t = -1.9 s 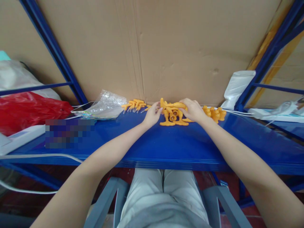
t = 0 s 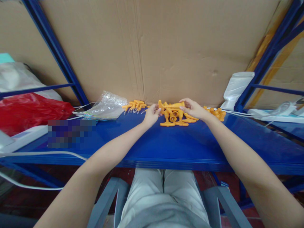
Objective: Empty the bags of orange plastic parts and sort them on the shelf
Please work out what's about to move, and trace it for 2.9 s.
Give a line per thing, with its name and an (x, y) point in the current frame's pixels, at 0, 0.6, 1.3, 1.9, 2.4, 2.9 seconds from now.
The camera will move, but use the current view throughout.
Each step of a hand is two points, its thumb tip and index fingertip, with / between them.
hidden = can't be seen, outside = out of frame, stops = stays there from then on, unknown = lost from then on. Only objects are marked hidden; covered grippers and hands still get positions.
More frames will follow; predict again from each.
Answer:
orange plastic corkscrew sleeve: (177, 106) (180, 109) (181, 109) (180, 108) (180, 110) (192, 104)
left hand: (161, 109)/(160, 107) (162, 111)/(162, 108) (164, 111)/(165, 110) (165, 110)/(164, 111) (166, 112)/(164, 113) (161, 108)/(159, 110)
right hand: (178, 107)/(179, 104) (177, 113)/(176, 110) (180, 111)/(178, 109) (180, 110)/(178, 106) (178, 112)/(177, 110) (190, 105)/(191, 102)

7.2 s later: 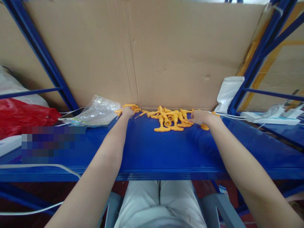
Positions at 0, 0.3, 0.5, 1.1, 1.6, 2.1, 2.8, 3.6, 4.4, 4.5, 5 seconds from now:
orange T-handle corkscrew: hidden hidden hidden hidden hidden hidden hidden hidden (173, 104) (173, 106) (169, 117)
left hand: (136, 111)/(135, 108) (135, 111)/(130, 107) (133, 110)/(128, 106) (130, 110)/(127, 108) (142, 113)/(146, 112) (142, 116)/(145, 114) (141, 116)/(141, 113) (153, 109)/(152, 111) (170, 120)/(169, 113) (171, 122)/(171, 115) (168, 119)/(169, 118)
right hand: (190, 120)/(192, 121) (189, 120)/(191, 122) (189, 120)/(191, 122) (189, 120)/(191, 122) (188, 120)/(190, 122) (188, 120)/(191, 122) (188, 120)/(190, 122) (184, 117)/(185, 119) (167, 109)/(169, 115) (167, 109)/(171, 115) (169, 120)/(170, 122)

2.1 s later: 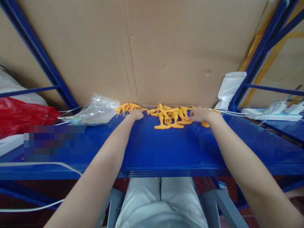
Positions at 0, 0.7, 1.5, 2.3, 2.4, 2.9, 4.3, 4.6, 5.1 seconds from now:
orange T-handle corkscrew: hidden hidden hidden (173, 101) (173, 104) (169, 115) (160, 108) stops
orange plastic corkscrew sleeve: hidden hidden hidden (168, 114) (171, 117) hidden (175, 107) (175, 108) (176, 114)
left hand: (142, 114)/(145, 112) (141, 114)/(141, 111) (152, 107)/(152, 109) (170, 118)/(169, 111) (172, 120)/(171, 112) (168, 117)/(169, 115) (162, 107)/(159, 110) (162, 108)/(160, 111) (159, 109)/(159, 110)
right hand: (188, 118)/(191, 120) (189, 117)/(191, 119) (185, 115)/(186, 116) (167, 106)/(169, 112) (167, 107)/(171, 113) (169, 117)/(170, 120) (178, 107)/(174, 106) (180, 109)/(175, 106) (174, 116)/(172, 113)

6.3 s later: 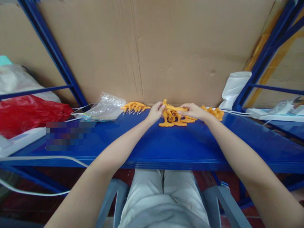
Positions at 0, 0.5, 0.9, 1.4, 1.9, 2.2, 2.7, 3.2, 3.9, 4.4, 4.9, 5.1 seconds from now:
orange plastic corkscrew sleeve: (181, 110) (182, 112) (182, 110) (182, 110) (181, 110) (180, 110) (186, 106) (196, 105) (198, 109) stops
left hand: (165, 106)/(166, 107) (170, 111)/(169, 112) (171, 108)/(170, 111) (171, 106)/(170, 111) (168, 108)/(168, 109) (168, 108)/(168, 109) (166, 105)/(165, 108) (163, 104)/(163, 107) (163, 105)/(163, 107) (162, 104)/(163, 107) stops
right hand: (175, 113)/(177, 113) (182, 114)/(182, 114) (182, 111)/(182, 111) (183, 111)/(183, 109) (178, 112)/(179, 111) (179, 112)/(179, 111) (184, 107)/(185, 104) (193, 106)/(195, 106) (198, 111)/(199, 110) (197, 109)/(197, 108) stops

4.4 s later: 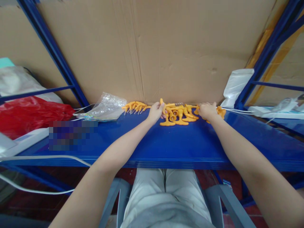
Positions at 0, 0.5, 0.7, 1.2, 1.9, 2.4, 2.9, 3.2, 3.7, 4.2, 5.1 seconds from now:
orange T-handle corkscrew: (164, 106) (163, 106) (161, 105) (153, 102) (170, 105) (175, 104) (182, 99) (173, 95) (147, 104) (151, 107) (152, 106)
left hand: (163, 103)/(164, 106) (163, 103)/(163, 106) (161, 104)/(161, 105) (154, 100)/(153, 102) (171, 108)/(170, 109) (168, 115)/(167, 118) (168, 112)/(166, 114) (162, 107)/(160, 109) (145, 108)/(143, 111) (143, 113)/(144, 110) (150, 114)/(152, 110)
right hand: (198, 108)/(198, 107) (198, 106)/(196, 105) (199, 106)/(196, 105) (197, 105)/(194, 104) (175, 110)/(175, 111) (179, 107)/(182, 108) (184, 102)/(187, 105) (183, 105)/(184, 106) (183, 108)/(182, 109) stops

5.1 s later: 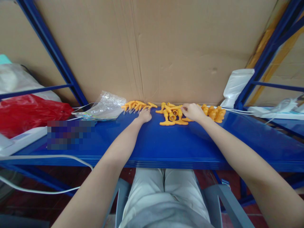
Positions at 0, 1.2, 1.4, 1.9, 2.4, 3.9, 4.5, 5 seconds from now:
right hand: (182, 108)/(181, 109) (183, 108)/(181, 109) (183, 107)/(182, 110) (182, 109)/(181, 112) (180, 109)/(180, 113) (174, 111)/(174, 110) (178, 113)/(178, 114) (176, 113)/(176, 112)

